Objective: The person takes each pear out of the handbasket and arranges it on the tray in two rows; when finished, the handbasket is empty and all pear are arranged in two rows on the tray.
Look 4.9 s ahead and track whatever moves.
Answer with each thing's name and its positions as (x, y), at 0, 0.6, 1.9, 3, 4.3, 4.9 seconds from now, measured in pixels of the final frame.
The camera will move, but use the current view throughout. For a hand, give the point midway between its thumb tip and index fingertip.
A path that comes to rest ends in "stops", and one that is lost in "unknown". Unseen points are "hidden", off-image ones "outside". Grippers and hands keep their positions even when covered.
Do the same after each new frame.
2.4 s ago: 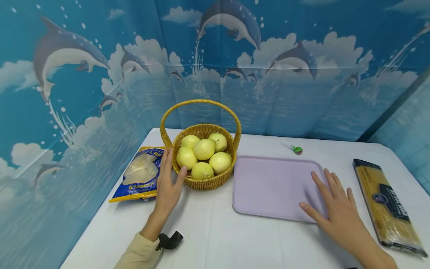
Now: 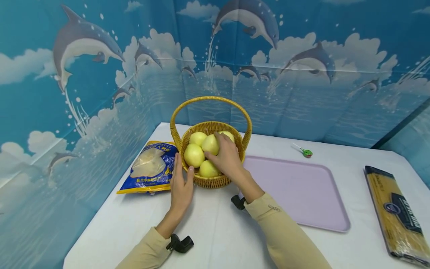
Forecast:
yellow-green pear: (211, 145) (210, 145) (226, 152) (259, 154) (259, 164) (254, 161)
right hand: (217, 142) (214, 144) (228, 150) (263, 151) (263, 157) (258, 157)

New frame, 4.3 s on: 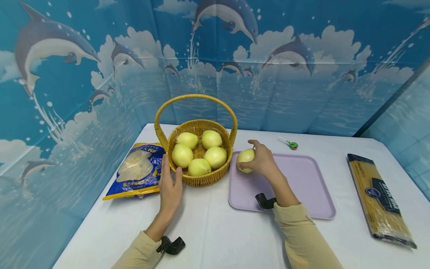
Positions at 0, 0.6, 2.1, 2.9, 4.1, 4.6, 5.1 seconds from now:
yellow-green pear: (182, 155) (182, 155) (182, 155) (182, 155) (181, 153) (181, 150) (191, 147)
right hand: (250, 153) (245, 153) (221, 158) (193, 150) (188, 151) (187, 149) (196, 146)

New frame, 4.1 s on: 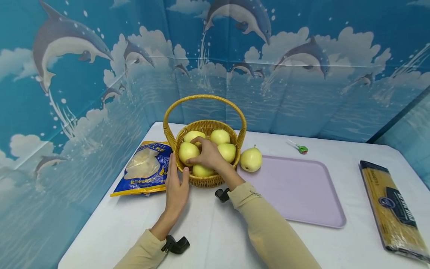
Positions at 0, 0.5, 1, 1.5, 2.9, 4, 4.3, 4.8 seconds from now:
yellow-green pear: (189, 153) (188, 150) (198, 147) (222, 152) (284, 159) (289, 159) stops
right hand: (195, 151) (194, 149) (204, 147) (229, 153) (292, 157) (300, 153) (299, 148) (266, 155)

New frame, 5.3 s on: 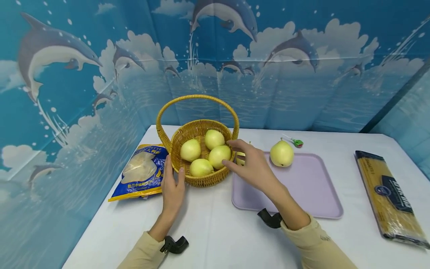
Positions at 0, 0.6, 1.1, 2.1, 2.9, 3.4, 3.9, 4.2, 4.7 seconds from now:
yellow-green pear: (190, 149) (190, 149) (190, 149) (185, 153) (191, 150) (210, 156) (244, 159) (263, 152) (300, 145)
right hand: (231, 153) (205, 144) (197, 142) (188, 150) (193, 148) (212, 155) (247, 158) (266, 150) (305, 140)

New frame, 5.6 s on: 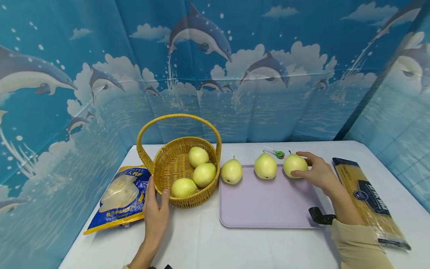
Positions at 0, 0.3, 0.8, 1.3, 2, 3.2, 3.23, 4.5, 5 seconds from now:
yellow-green pear: (183, 188) (183, 188) (183, 188) (183, 188) (183, 188) (177, 185) (176, 185) (185, 179) (200, 198)
right hand: (301, 162) (303, 160) (299, 147) (269, 157) (232, 174) (181, 182) (181, 182) (188, 177) (203, 195)

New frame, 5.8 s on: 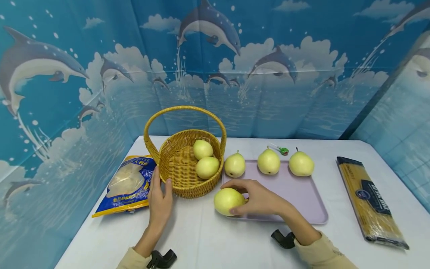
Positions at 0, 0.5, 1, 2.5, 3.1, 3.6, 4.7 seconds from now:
right hand: (232, 200) (237, 196) (238, 193) (239, 192) (239, 183) (229, 170) (211, 163)

